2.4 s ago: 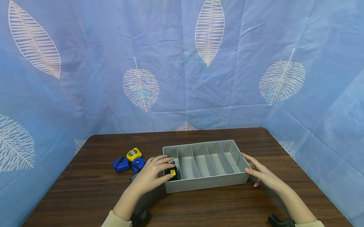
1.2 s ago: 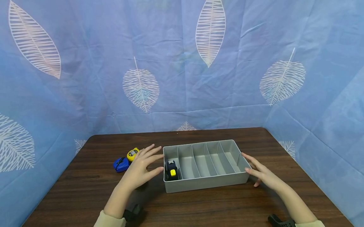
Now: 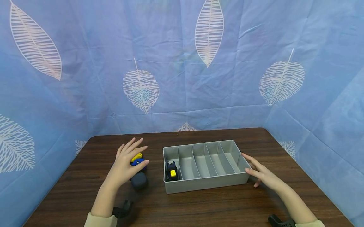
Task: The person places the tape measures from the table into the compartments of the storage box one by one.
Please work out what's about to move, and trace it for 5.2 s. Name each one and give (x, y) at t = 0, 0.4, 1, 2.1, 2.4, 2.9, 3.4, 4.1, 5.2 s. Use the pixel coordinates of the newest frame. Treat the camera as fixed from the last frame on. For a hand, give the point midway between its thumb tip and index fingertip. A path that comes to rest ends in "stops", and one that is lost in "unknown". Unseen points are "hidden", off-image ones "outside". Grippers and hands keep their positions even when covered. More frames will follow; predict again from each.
left hand: (152, 154) (148, 153) (140, 151) (132, 155) (131, 156) (128, 159) (127, 161) (127, 162) (126, 164)

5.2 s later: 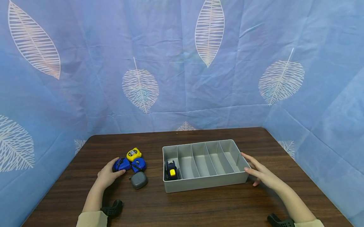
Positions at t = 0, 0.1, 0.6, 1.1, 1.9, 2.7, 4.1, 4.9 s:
blue tape measure with black strap: (121, 165) (121, 165) (121, 165) (120, 164) (120, 161) (122, 157) (128, 153) (131, 152)
left hand: (126, 164) (126, 164) (126, 164) (124, 163) (125, 159) (126, 155) (133, 152) (136, 151)

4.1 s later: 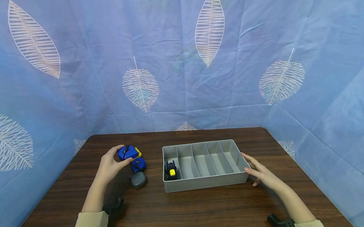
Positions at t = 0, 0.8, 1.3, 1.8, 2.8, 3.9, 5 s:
blue tape measure with black strap: (127, 153) (130, 152) (133, 151) (137, 152) (143, 153) (153, 157) (167, 158)
left hand: (133, 152) (136, 151) (138, 149) (142, 150) (148, 151) (160, 155) (173, 156)

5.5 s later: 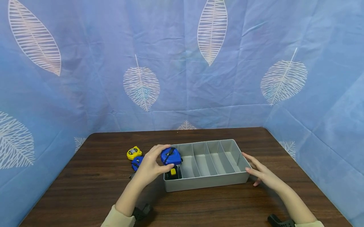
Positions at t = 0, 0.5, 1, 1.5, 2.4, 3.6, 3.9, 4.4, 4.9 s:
blue tape measure with black strap: (171, 157) (176, 157) (182, 158) (185, 162) (188, 167) (187, 168) (189, 172) stops
left hand: (177, 155) (182, 155) (189, 157) (192, 161) (195, 166) (195, 169) stops

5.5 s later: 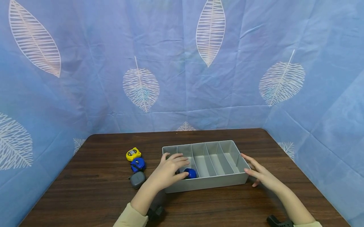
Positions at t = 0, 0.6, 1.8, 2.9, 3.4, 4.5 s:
left hand: (194, 168) (190, 166) (175, 155) (158, 148) (152, 147) (141, 149)

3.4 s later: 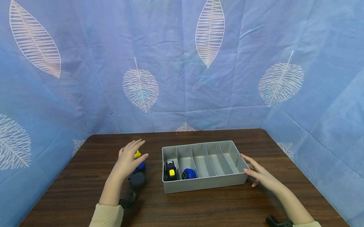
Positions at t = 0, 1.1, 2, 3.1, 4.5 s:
left hand: (151, 148) (140, 149) (134, 152) (136, 154) (137, 156)

